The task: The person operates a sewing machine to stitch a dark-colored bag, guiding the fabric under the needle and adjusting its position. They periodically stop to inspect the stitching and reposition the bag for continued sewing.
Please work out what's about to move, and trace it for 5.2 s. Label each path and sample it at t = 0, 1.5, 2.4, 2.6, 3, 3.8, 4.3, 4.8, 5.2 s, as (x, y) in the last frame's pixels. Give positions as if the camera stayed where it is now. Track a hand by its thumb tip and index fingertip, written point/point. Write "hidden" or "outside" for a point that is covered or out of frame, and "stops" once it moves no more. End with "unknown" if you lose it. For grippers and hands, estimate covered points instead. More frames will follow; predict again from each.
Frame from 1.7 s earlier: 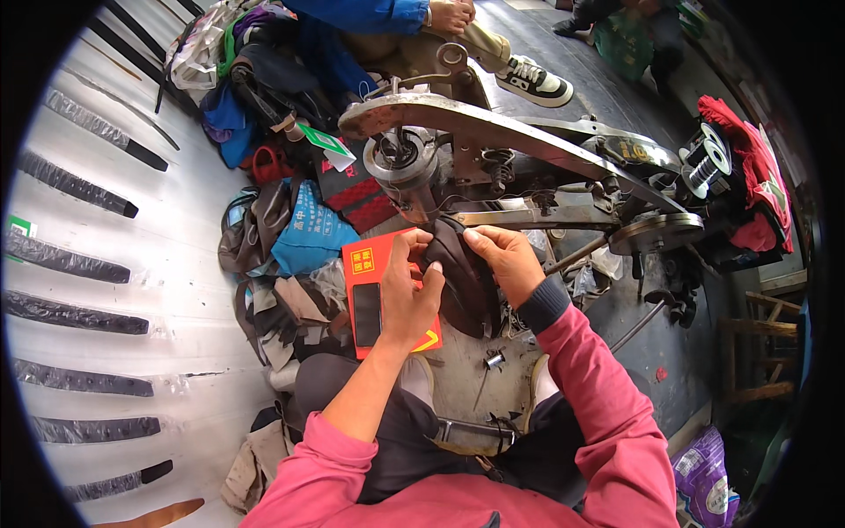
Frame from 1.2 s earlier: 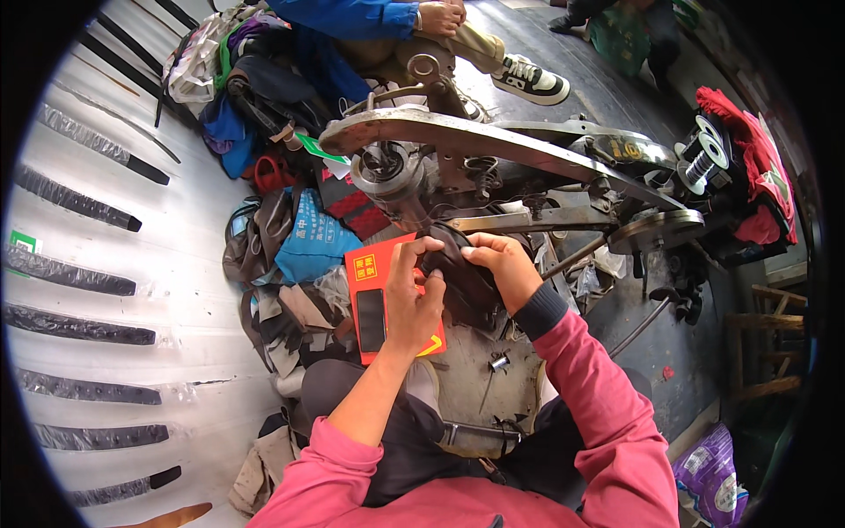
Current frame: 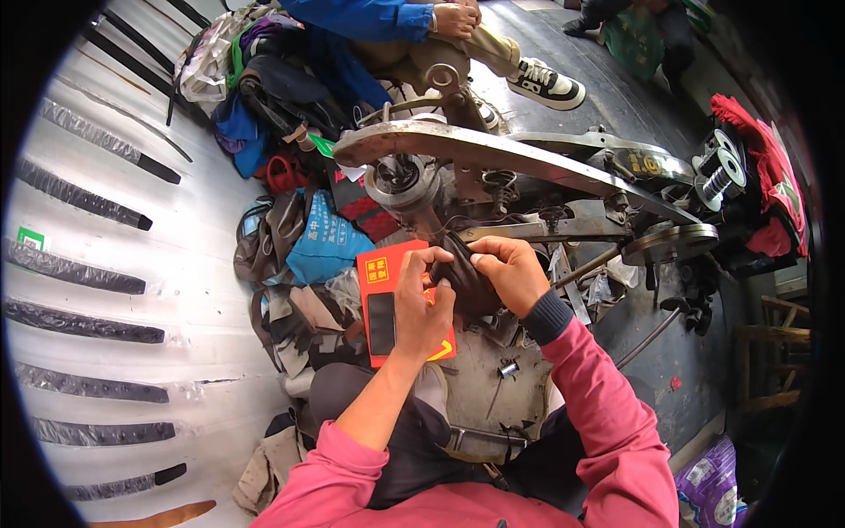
dark brown bag: (465, 275) (439, 271) stops
left hand: (443, 285)/(446, 260) (454, 273)/(488, 259) (467, 255)/(475, 254) (471, 256)/(478, 254) (474, 256)/(483, 253) (470, 257)/(470, 255) (468, 260)/(472, 250) (470, 253)/(472, 247) (465, 252)/(471, 246)
right hand: (474, 256)/(463, 255) (478, 252)/(481, 264) (483, 256)/(481, 265) (485, 257)/(482, 266) (489, 261)/(487, 265) (470, 285)/(489, 220) (464, 279)/(481, 221) (513, 277)/(515, 231) (657, 268)/(666, 278)

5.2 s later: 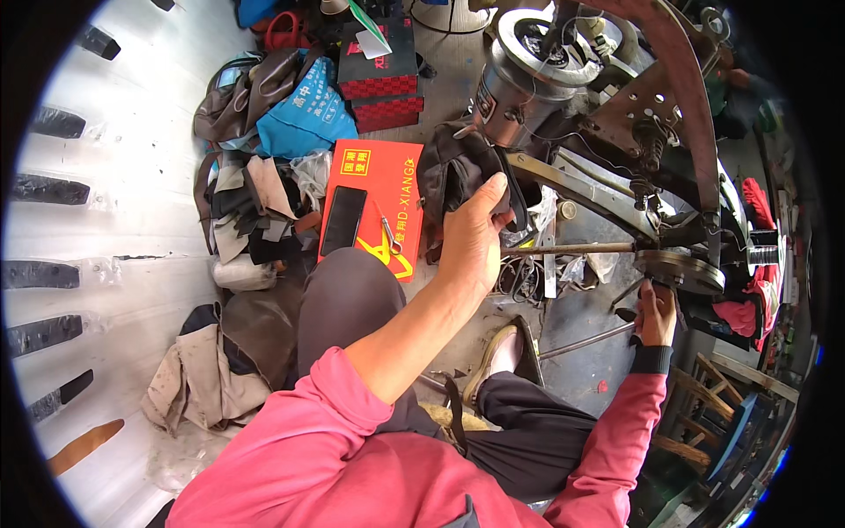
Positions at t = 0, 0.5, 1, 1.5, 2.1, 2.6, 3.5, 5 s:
right hand: (647, 281)/(648, 293) (647, 280)/(654, 279) (633, 271)/(631, 279) (647, 277)/(645, 285) (644, 275)/(641, 282) (649, 275)/(646, 284) (638, 278)/(639, 285) (676, 288)/(675, 284)

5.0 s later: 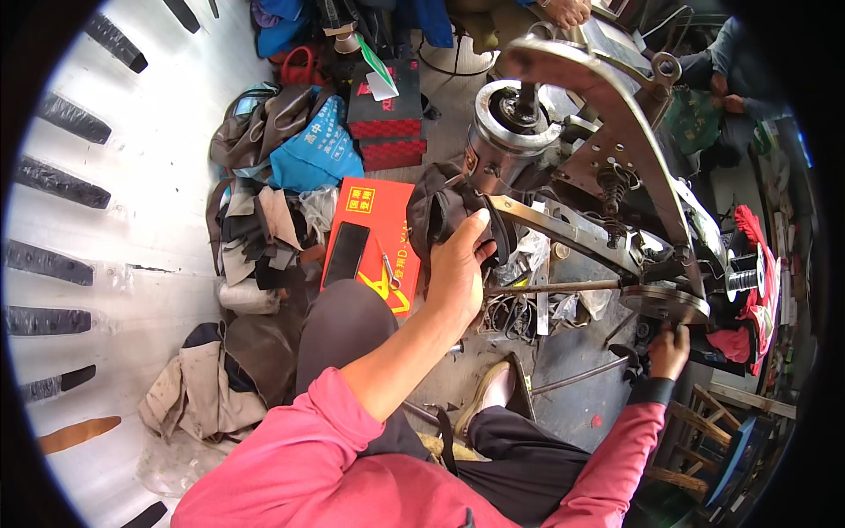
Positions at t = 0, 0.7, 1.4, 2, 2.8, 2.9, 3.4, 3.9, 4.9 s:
dark brown bag: (449, 214) (449, 209) (446, 207) (447, 207) (456, 221) (453, 219) (460, 230) (459, 228) (456, 223)
left hand: (478, 215)/(485, 210) (476, 213)/(481, 209) (476, 208)/(480, 206) (474, 207)/(482, 204) (464, 207)/(492, 216) (462, 210)/(492, 223) (466, 250)/(450, 256) (467, 251)/(451, 250) (472, 257)/(461, 249)
right hand: (666, 321)/(665, 317) (621, 312)/(620, 310) (690, 319)/(685, 319) (687, 323)/(684, 320) (498, 234)/(489, 219) (490, 232)/(478, 226) (488, 233)/(483, 230) (485, 237)/(484, 232) (479, 235)/(475, 235)

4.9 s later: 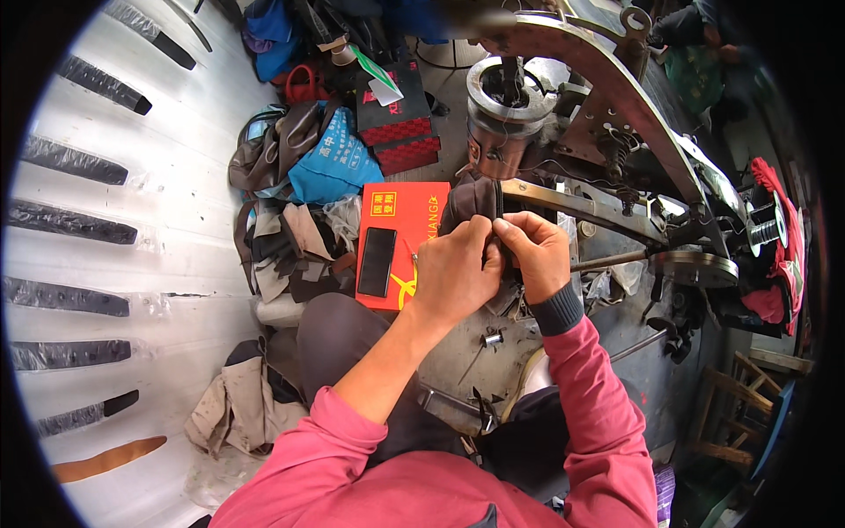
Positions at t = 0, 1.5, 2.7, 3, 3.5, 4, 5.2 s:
left hand: (496, 245)/(484, 238) (485, 217)/(502, 224) (490, 222)/(501, 216) (495, 226)/(510, 225) (491, 229)/(504, 221) (494, 228)/(505, 222) (489, 223)/(504, 227)
right hand: (499, 223)/(495, 223) (500, 232)/(498, 234) (508, 220)/(504, 212) (501, 200)/(495, 210) (499, 213)/(496, 219) (513, 218)/(506, 214) (531, 162)/(530, 161)

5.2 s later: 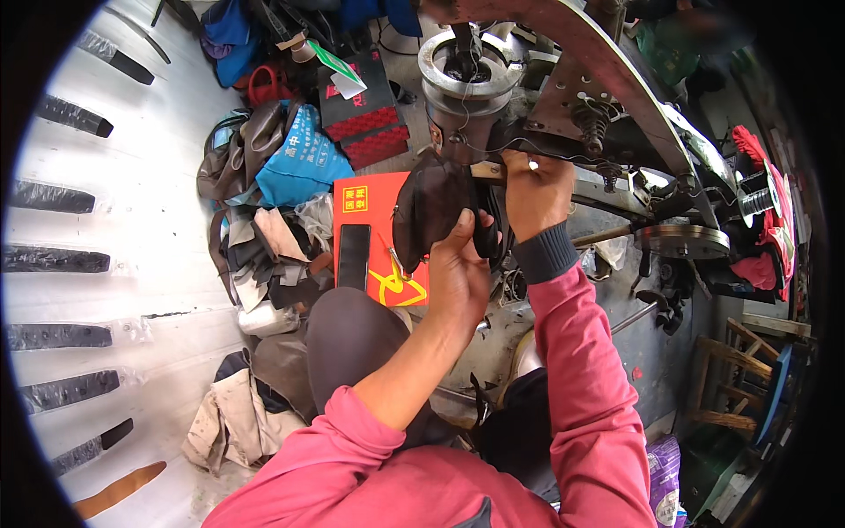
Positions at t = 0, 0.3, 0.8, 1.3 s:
right hand: (503, 143)/(501, 141) (524, 168)/(524, 156) (639, 253)/(640, 264) (700, 257)/(698, 257)

